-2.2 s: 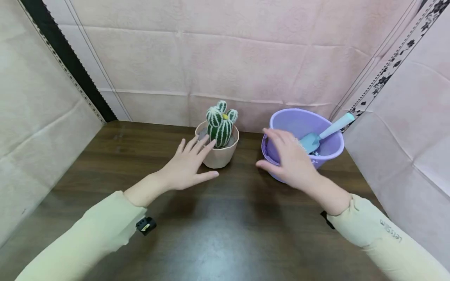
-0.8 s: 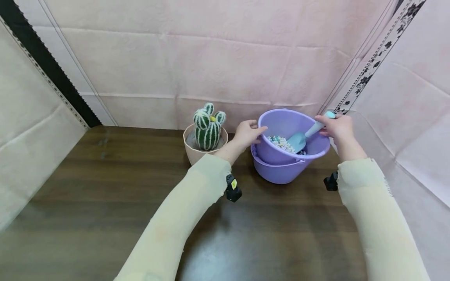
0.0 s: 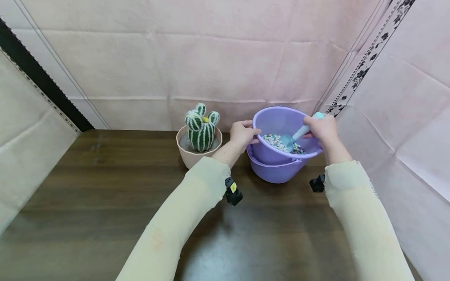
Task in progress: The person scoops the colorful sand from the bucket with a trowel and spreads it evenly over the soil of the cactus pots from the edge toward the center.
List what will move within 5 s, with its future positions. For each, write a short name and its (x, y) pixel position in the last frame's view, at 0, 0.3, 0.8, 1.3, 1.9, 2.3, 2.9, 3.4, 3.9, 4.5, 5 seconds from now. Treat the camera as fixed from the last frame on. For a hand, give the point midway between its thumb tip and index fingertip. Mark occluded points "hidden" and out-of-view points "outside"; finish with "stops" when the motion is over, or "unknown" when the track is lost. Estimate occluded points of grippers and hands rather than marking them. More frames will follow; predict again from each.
light blue trowel: (297, 136) (295, 134) (292, 131) (300, 128) (308, 127) (307, 125) (303, 123) (294, 122) (280, 121) (237, 117) (216, 120)
cactus in beige pot: (200, 145) (200, 145) (200, 145) (200, 145) (200, 145) (200, 145) (200, 145) (200, 145) (193, 148) (165, 149) (164, 149)
left hand: (256, 127) (256, 127) (256, 126) (256, 126) (249, 128) (228, 136) (168, 130) (177, 135) (171, 135) (144, 137) (141, 137)
right hand: (307, 122) (306, 121) (310, 119) (320, 118) (329, 118) (329, 116) (326, 117) (318, 116) (302, 113) (263, 108) (243, 112)

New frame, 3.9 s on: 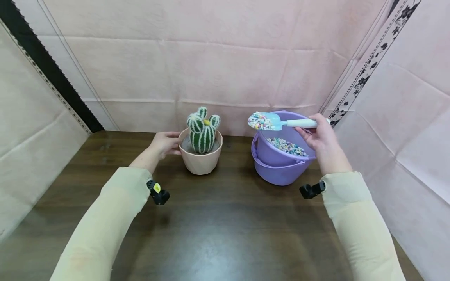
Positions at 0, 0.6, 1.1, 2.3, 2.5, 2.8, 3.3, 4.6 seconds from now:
light blue trowel: (285, 123) (249, 119) (230, 122) (214, 132) (214, 130) (215, 126) (215, 123) hidden
cactus in beige pot: (201, 149) (176, 149) (174, 149) (171, 149) (173, 149) (177, 148) (182, 148) (183, 148)
left hand: (180, 137) (154, 138) (151, 138) (149, 137) (151, 137) (155, 137) (158, 137) unknown
right hand: (306, 117) (269, 112) (250, 115) (231, 122) (231, 119) (230, 114) (228, 108) unknown

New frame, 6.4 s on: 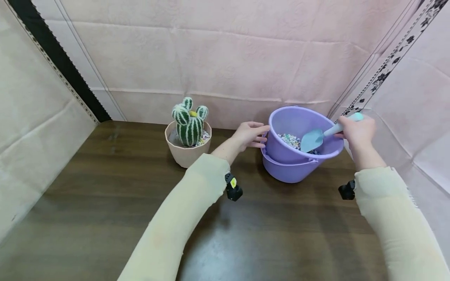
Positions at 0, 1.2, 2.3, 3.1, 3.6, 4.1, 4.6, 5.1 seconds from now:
light blue trowel: (327, 133) (308, 137) (313, 125) (324, 128) (320, 124) (303, 118) (282, 117) (266, 117)
left hand: (266, 126) (272, 126) (272, 126) (272, 126) (258, 126) (238, 127) (202, 132) (172, 129)
right hand: (342, 121) (324, 123) (337, 118) (349, 123) (345, 119) (328, 112) (305, 109) (290, 110)

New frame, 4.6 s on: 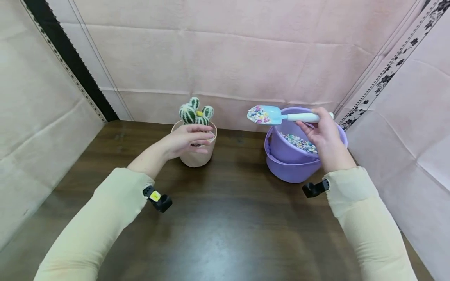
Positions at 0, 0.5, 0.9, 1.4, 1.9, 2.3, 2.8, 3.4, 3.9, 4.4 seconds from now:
light blue trowel: (286, 117) (271, 118) (262, 121) (251, 121) (242, 128) (237, 134) (234, 133) (236, 130) (236, 125) (235, 124)
left hand: (209, 132) (180, 129) (164, 120) (172, 126) (169, 129) (169, 129) (170, 130) (174, 132) stops
right hand: (309, 110) (294, 110) (284, 113) (273, 114) (265, 120) (258, 126) (254, 126) (255, 120) (254, 115) (252, 112)

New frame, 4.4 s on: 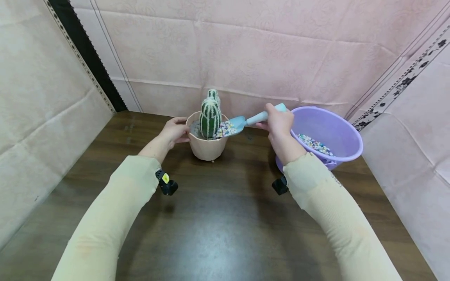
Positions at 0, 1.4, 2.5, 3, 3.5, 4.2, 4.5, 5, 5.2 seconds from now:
light blue trowel: (249, 121) (251, 114) (308, 105) (354, 111) (360, 123) (342, 137) (333, 139) (330, 144) (329, 143)
left hand: (186, 124) (189, 127) (186, 120) (224, 128) (264, 132) (287, 129) (289, 128) stops
right hand: (268, 109) (265, 100) (336, 91) (387, 100) (390, 111) (355, 127) (344, 127) stops

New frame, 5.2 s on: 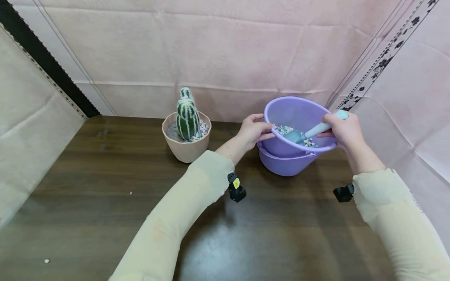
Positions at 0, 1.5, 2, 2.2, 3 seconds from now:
light blue trowel: (308, 134) (309, 120) (320, 118) (321, 119) hidden
right hand: (322, 119) (333, 111) (346, 111) (347, 111) unknown

